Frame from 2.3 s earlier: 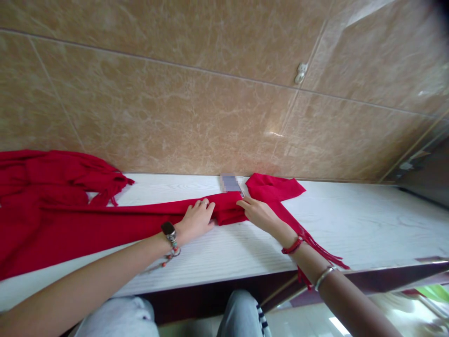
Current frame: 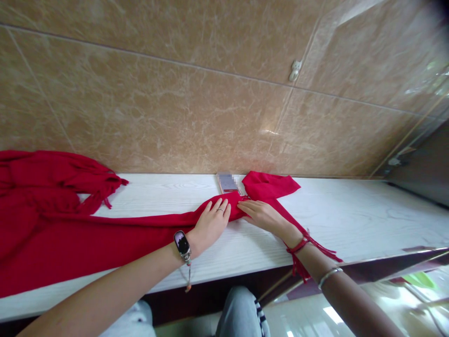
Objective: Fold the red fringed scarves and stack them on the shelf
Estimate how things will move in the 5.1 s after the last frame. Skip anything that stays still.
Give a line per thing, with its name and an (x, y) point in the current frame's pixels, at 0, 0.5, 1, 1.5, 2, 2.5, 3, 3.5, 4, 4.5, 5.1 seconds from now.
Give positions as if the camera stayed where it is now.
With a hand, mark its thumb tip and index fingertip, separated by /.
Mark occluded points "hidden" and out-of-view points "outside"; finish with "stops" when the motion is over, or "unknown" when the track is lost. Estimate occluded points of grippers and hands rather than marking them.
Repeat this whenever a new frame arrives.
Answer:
long red fringed scarf: (98, 243) (101, 240) (101, 240) (99, 241) (102, 240) (121, 247) (115, 246) (110, 246) (97, 257) (85, 260) (98, 255)
left hand: (221, 217)/(230, 207) (218, 210)/(229, 200) (229, 221)/(230, 207) (226, 219)/(228, 203) (224, 223)/(227, 206) (165, 223)/(177, 209) (109, 234)/(126, 228) (113, 226)/(120, 225) (13, 261)/(11, 232) outside (27, 226)/(46, 221)
right hand: (244, 213)/(237, 207) (249, 205)/(239, 200) (248, 210)/(238, 207) (232, 208)/(230, 205) (236, 213)/(232, 209) (209, 193)/(208, 185) (158, 234)/(150, 221) (168, 219)/(162, 221) (150, 245)/(132, 236) (162, 236)/(135, 239) (163, 227)/(155, 229)

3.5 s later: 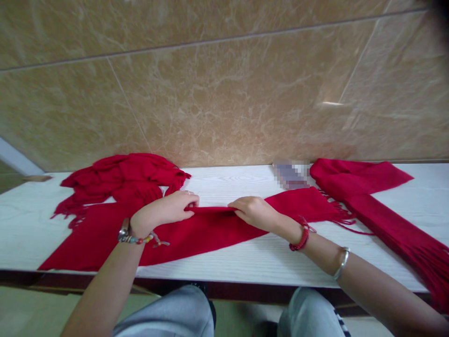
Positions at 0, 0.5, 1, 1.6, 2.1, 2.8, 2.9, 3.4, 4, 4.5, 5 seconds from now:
long red fringed scarf: (196, 231) (184, 239) (176, 241) (180, 238) (183, 238) (185, 244) (187, 244) (207, 241) (197, 242) (197, 230) (193, 227)
left hand: (193, 213)/(197, 213) (136, 232)/(130, 211) (19, 190)/(21, 165) (138, 208)/(146, 205) (112, 244)/(120, 247) (141, 247)/(143, 243) (162, 247)/(169, 236) (172, 250)/(203, 241) (176, 234)/(177, 231) (177, 224)/(178, 208) (193, 232)/(201, 217)
right hand: (236, 210)/(228, 211) (224, 234)/(209, 224) (232, 226)/(211, 227) (232, 218)/(224, 219) (238, 232)/(237, 238) (249, 237)/(247, 241) (248, 233)/(247, 241) (252, 235)/(247, 243) (236, 218)/(235, 215) (241, 211)/(233, 202) (238, 220)/(230, 205)

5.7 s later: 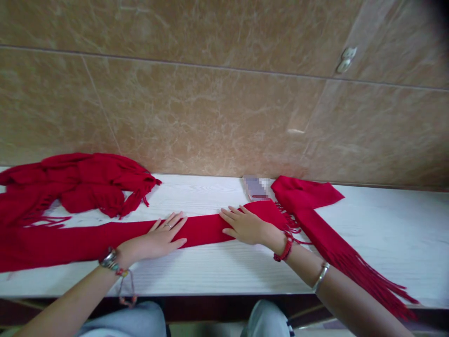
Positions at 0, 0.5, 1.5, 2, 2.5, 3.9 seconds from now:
left hand: (185, 241)/(186, 221) (213, 230)/(208, 211) (227, 253)/(220, 225) (234, 258)/(233, 234) (225, 251)/(224, 228) unknown
right hand: (223, 232)/(219, 216) (239, 219)/(232, 205) (242, 225)/(234, 215) (236, 225)/(229, 211) (244, 219)/(240, 202) (253, 218)/(248, 213)

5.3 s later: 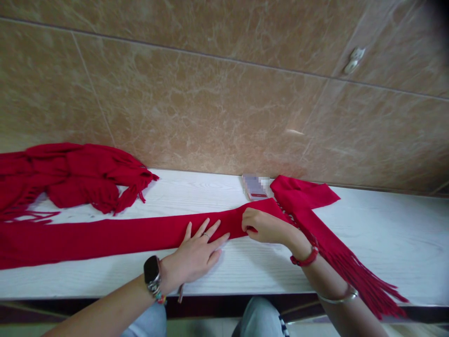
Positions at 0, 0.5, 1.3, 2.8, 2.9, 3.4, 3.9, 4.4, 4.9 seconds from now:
long red fringed scarf: (126, 236) (136, 234) (136, 234) (136, 234) (136, 234) (136, 234) (136, 234) (135, 235) (102, 243)
left hand: (221, 252)/(230, 237) (212, 241)/(213, 222) (217, 244)/(217, 224) unknown
right hand: (247, 229)/(245, 237) (243, 222)/(245, 202) (237, 226)/(239, 207) (242, 222)/(239, 206) (248, 219)/(245, 207) (234, 225)/(231, 209) (234, 223)/(227, 217) (243, 227)/(240, 235) (231, 228)/(222, 226)

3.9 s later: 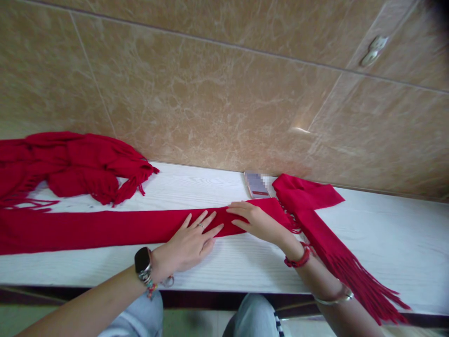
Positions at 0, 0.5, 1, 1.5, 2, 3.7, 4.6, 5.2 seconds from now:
long red fringed scarf: (132, 228) (131, 229) (94, 236) (88, 229) (89, 227) (96, 240) (105, 239) (105, 239)
left hand: (214, 240)/(223, 226) (219, 251)/(228, 234) (165, 253)/(177, 232) (138, 242)/(152, 232) (124, 241)/(139, 241) (167, 257)/(182, 239) (170, 259)/(187, 241) (122, 236)/(133, 215)
right hand: (234, 220)/(226, 214) (243, 225)/(239, 232) (230, 225)/(221, 223) (178, 244)/(176, 244) (193, 241)/(193, 243) (193, 251)/(189, 252) (207, 252)/(197, 231) (133, 265)/(126, 240)

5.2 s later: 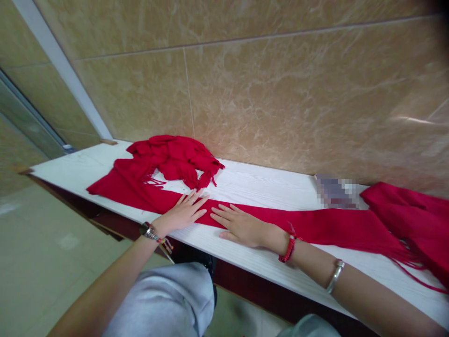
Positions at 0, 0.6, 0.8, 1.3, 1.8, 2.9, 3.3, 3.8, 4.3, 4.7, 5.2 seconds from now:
long red fringed scarf: (209, 213) (195, 210) (194, 211) (196, 213) (206, 213) (206, 213) (206, 213) (206, 213) (206, 213) (206, 213) (242, 217)
left hand: (204, 212)/(209, 198) (181, 215)/(190, 210) (174, 214)/(186, 215) (173, 216)/(181, 221) (198, 217)/(207, 206) (202, 220)/(208, 205) (188, 208)/(189, 194) (202, 216)/(207, 202) (212, 214)/(216, 198) (252, 216)/(259, 207) (260, 212)/(255, 210)
right hand: (217, 235)/(210, 216) (223, 226)/(212, 220) (226, 225)/(213, 221) (229, 228)/(212, 224) (222, 242)/(209, 225) (220, 242)/(214, 217) (220, 240)/(216, 216) (226, 227)/(227, 205) (245, 233)/(242, 211) (278, 237)/(272, 241) (264, 234)/(255, 231)

